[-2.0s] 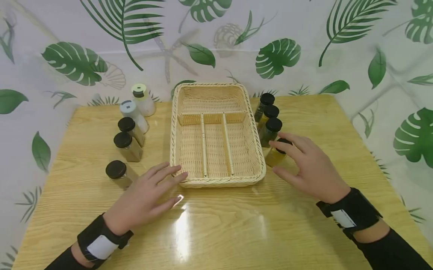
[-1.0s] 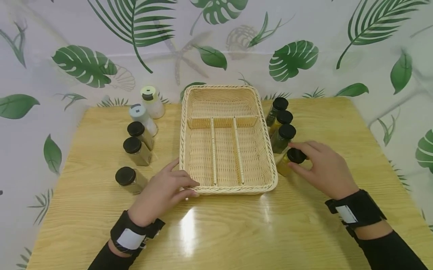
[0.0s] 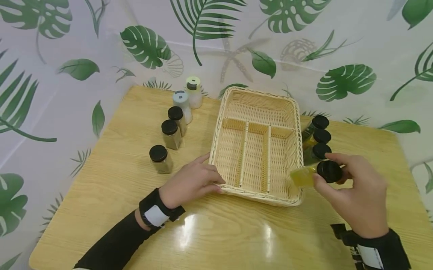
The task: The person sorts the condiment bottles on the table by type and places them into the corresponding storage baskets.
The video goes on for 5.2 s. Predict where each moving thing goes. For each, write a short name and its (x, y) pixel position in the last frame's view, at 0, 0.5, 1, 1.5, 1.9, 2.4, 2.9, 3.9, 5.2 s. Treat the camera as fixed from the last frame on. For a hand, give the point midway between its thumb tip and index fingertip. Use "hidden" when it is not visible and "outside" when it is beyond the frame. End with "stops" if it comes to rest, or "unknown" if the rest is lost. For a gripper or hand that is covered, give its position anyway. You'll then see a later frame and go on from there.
yellow spice jar with black lid: (316, 175) (298, 171) (260, 159) (234, 168) (229, 172) (231, 171) (230, 171) (233, 174) (233, 174)
left hand: (228, 184) (232, 186) (229, 178) (228, 177) (230, 174) (229, 171) (227, 175) (230, 177) (229, 180)
right hand: (317, 163) (303, 162) (265, 153) (238, 161) (231, 167) (235, 166) (235, 165) (276, 153) (312, 135)

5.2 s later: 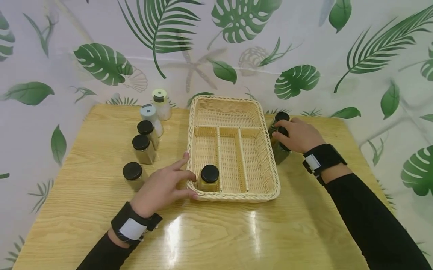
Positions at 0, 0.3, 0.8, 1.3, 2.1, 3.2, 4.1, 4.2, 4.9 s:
yellow spice jar with black lid: (279, 134) (278, 134) (278, 134) (280, 129) (240, 126) (206, 134) (206, 139) stops
right hand: (276, 132) (276, 131) (279, 129) (280, 122) (243, 118) (209, 127) (208, 131) (208, 130) (230, 131)

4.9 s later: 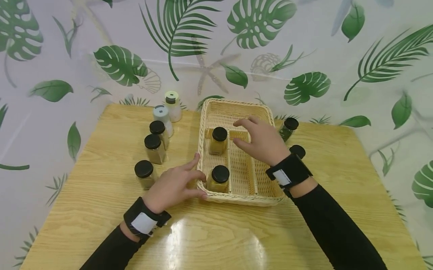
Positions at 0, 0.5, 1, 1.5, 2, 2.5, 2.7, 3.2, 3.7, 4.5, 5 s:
green spice jar with black lid: (296, 153) (296, 153) (293, 157) (292, 158) (296, 156) (296, 152) (289, 154) (268, 160) (250, 170) (242, 181) (242, 182)
right hand: (239, 134) (288, 143) (289, 149) (290, 150) (295, 147) (296, 144) (289, 146) (270, 152) (253, 161) (243, 172) (243, 174)

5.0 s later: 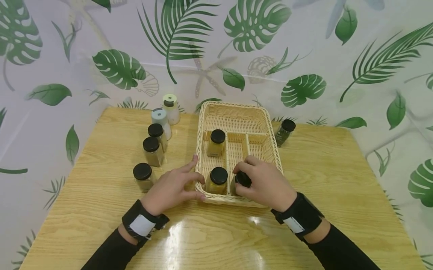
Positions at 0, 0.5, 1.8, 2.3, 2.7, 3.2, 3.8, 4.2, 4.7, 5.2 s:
right hand: (241, 175) (242, 175) (279, 138) (284, 128) (284, 126) (283, 125) (283, 125) (285, 125) (290, 122) (285, 116)

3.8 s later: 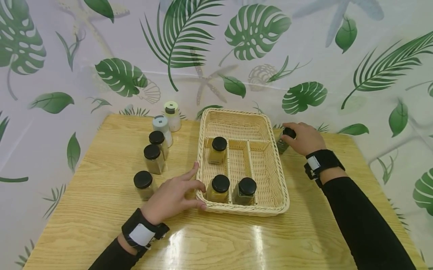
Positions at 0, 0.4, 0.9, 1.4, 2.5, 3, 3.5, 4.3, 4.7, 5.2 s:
dark green herb jar with black lid: (285, 140) (287, 142) (290, 140) (287, 133) (249, 139) (244, 142) (241, 147) (239, 151) stops
right hand: (284, 131) (286, 132) (291, 129) (287, 122) (251, 126) (244, 130) (242, 137) (240, 142) (250, 144) (282, 172)

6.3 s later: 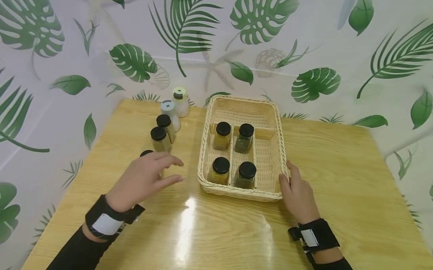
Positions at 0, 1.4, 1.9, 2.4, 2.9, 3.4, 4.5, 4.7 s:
beige spice jar with black lid: (147, 155) (153, 164) (156, 158) (179, 141) (218, 128) (258, 122) (281, 130) (280, 131)
left hand: (192, 169) (169, 155) (171, 149) (192, 131) (230, 119) (268, 115) (293, 122) (291, 125)
right hand: (285, 164) (288, 165) (290, 166) (290, 165) (291, 165) (291, 167) stops

